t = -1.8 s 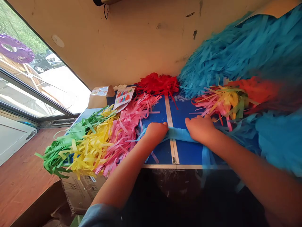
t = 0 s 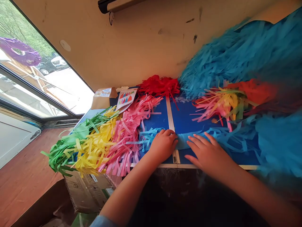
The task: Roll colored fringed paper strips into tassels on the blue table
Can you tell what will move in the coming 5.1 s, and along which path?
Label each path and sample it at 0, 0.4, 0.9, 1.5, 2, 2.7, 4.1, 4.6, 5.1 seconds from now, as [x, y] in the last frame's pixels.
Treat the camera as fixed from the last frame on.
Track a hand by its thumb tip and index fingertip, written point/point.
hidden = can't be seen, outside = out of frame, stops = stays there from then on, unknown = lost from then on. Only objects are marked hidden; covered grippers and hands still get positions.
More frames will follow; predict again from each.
blue fringed paper strip: [183, 141] [182, 139] [182, 138] [190, 137] [187, 139] [185, 137] [181, 137] [181, 137] [183, 138]
left hand: [176, 140]/[177, 138] [174, 140]/[174, 135] [171, 137]/[172, 136] [205, 163]/[189, 136] [191, 168]/[176, 137] [189, 165]/[180, 139] [177, 156]/[174, 141] [175, 146]/[175, 143] [177, 146]/[177, 147]
right hand: [186, 152]/[186, 142] [186, 149]/[188, 138] [185, 146]/[189, 133] [190, 154]/[190, 134] [203, 146]/[214, 131] [188, 163]/[193, 135] [191, 146]/[185, 146] [193, 143]/[190, 148] [190, 141]/[188, 144]

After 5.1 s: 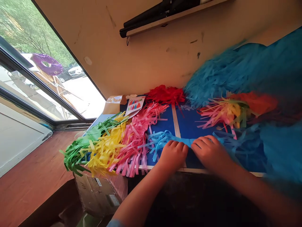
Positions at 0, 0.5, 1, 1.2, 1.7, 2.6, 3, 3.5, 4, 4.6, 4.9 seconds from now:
blue fringed paper strip: [190, 143] [195, 146] [193, 141] [193, 144] [193, 144] [190, 143] [189, 142] [195, 141] [190, 143] [191, 145] [196, 146]
left hand: [183, 150]/[184, 151] [180, 154]/[181, 156] [193, 155]/[192, 148] [191, 153]/[188, 151] [187, 146]/[184, 148] [179, 142]/[177, 144] [172, 138]/[173, 132] [202, 164]/[188, 140] [195, 164]/[188, 141] [196, 159]/[185, 143] [191, 154]/[193, 150]
right hand: [196, 145]/[195, 149] [211, 149]/[208, 150] [198, 147]/[195, 149] [199, 148]/[197, 151] [197, 142]/[199, 145] [197, 136]/[201, 139] [204, 135]/[200, 128] [209, 137]/[206, 131] [186, 163]/[191, 141] [197, 151]/[194, 143] [198, 152]/[198, 152]

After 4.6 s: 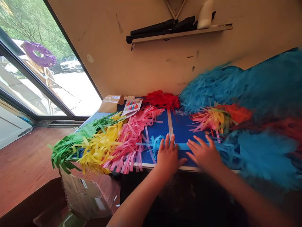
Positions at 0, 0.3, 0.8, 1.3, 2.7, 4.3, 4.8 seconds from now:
blue fringed paper strip: [183, 146] [187, 147] [187, 165] [186, 164] [177, 161] hidden [185, 162]
left hand: [186, 158]/[177, 145] [182, 154]/[184, 151] [181, 170]/[182, 169] [176, 165]/[174, 164] [169, 158]/[173, 147] unknown
right hand: [187, 151]/[185, 144] [189, 152]/[188, 152] [195, 171]/[190, 168] [196, 164]/[196, 168] [172, 175]/[175, 158] unknown

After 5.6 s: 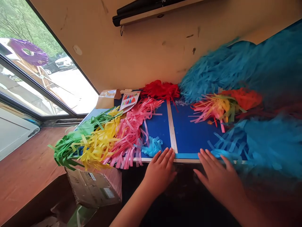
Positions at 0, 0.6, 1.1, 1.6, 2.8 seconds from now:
blue fringed paper strip: [185, 156] [189, 158] [189, 159] [187, 158] [175, 158]
left hand: [178, 171]/[176, 153] [185, 164]/[188, 159] [185, 163]/[186, 161] [178, 160]/[178, 160] [171, 158]/[165, 154]
right hand: [195, 166]/[195, 154] [195, 162]/[190, 160] [193, 160]/[191, 162] [197, 157]/[196, 160] [182, 162]/[176, 154]

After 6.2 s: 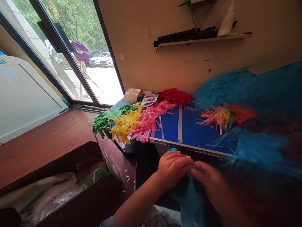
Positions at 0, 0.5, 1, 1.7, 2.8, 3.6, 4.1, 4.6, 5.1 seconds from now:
blue fringed paper strip: [191, 184] [192, 184] [186, 183] [191, 172] [181, 136] [179, 138] [181, 141] stops
small clear plastic ring: hidden hidden hidden hidden hidden [185, 124] [187, 128] stops
left hand: [189, 166]/[193, 159] [194, 162]/[199, 162] [195, 163]/[198, 162] [194, 170]/[197, 153] [183, 126]/[185, 128] [183, 126]/[186, 128] [186, 130]/[188, 133] [186, 130]/[188, 132] [186, 131]/[187, 135]
right hand: [190, 168]/[188, 171] [195, 168]/[197, 173] [194, 167]/[194, 168] [199, 165]/[196, 168] [193, 110]/[191, 111] [186, 123]/[186, 123] [187, 128]/[186, 128] [190, 129]/[189, 129] [190, 130]/[189, 129]

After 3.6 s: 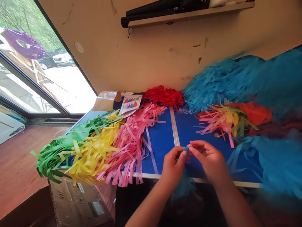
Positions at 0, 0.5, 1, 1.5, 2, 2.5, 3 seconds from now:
blue fringed paper strip: [183, 175] [186, 179] [186, 182] [188, 182] [185, 188] [185, 185] [186, 182]
small clear plastic ring: [188, 147] [191, 152] [193, 153] [194, 156] [195, 158] stops
left hand: [186, 151]/[189, 153] [191, 156]/[193, 159] [191, 155]/[193, 158] [191, 158]/[193, 163] [194, 161]/[195, 164] [194, 160]/[193, 160] [192, 160]/[193, 160]
right hand: [191, 148]/[188, 145] [193, 154]/[190, 153] [197, 155]/[195, 155] [197, 156]/[195, 155] [197, 158]/[195, 159] [198, 156]/[198, 154] [196, 156]/[194, 157]

